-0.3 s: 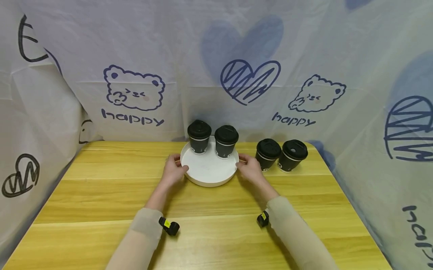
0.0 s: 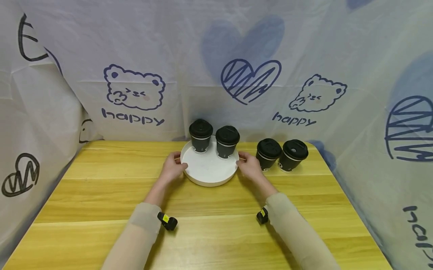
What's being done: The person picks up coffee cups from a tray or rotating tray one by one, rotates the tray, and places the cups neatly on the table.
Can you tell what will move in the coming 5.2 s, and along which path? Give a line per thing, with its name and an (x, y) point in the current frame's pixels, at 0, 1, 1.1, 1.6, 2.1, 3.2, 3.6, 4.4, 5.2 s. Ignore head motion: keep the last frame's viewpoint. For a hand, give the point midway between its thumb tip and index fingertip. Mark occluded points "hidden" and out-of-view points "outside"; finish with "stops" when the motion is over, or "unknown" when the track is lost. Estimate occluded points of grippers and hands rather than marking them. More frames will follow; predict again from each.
black lidded coffee cup: (227, 142) (227, 142) (227, 142) (227, 142) (227, 142) (227, 142) (227, 142) (227, 142) (230, 152)

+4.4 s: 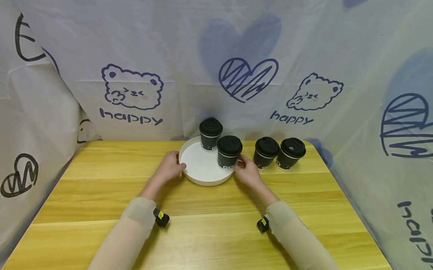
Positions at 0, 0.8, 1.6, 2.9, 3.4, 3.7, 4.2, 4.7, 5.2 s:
black lidded coffee cup: (229, 152) (229, 152) (229, 150) (236, 149) (244, 154) (250, 157) (259, 161) (268, 164) (278, 168)
right hand: (234, 159) (228, 150) (227, 149) (234, 149) (242, 152) (247, 155) (256, 159) (265, 161) (273, 166)

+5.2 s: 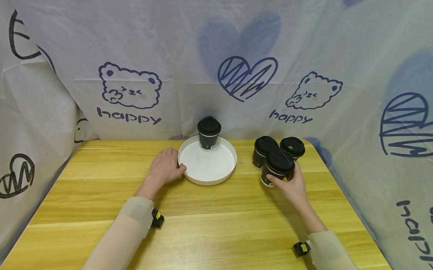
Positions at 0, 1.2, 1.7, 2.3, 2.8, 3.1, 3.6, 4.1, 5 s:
black lidded coffee cup: (277, 167) (299, 174) (302, 173) stops
right hand: (273, 165) (296, 172) (299, 171) (304, 165) (297, 156) (284, 153) (256, 155) (242, 152) (234, 154)

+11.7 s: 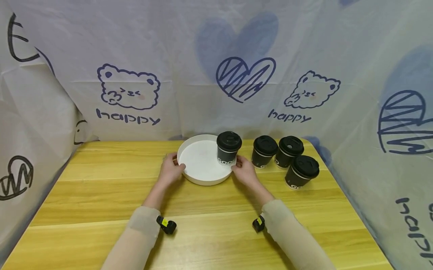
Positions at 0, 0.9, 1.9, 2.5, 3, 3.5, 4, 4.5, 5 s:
black lidded coffee cup: (229, 148) (230, 150) (228, 148) (228, 149) (227, 150) (227, 148) (232, 148) (238, 149) (245, 153)
right hand: (233, 159) (231, 154) (227, 149) (226, 149) (226, 149) (225, 148) (229, 147) (235, 148) (242, 153)

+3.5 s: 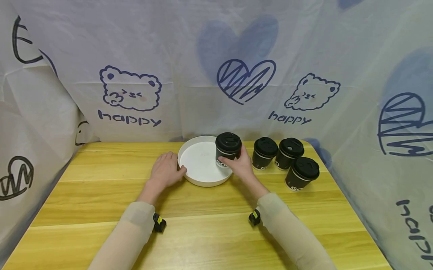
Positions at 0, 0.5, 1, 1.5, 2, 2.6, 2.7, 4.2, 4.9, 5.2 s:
black lidded coffee cup: (228, 149) (232, 149) (238, 150) (246, 155) (256, 162) (267, 167) (269, 169) (275, 173) stops
right hand: (225, 149) (230, 148) (235, 150) (243, 155) (252, 160) (263, 166) (265, 167) (273, 171) (274, 173) (278, 177)

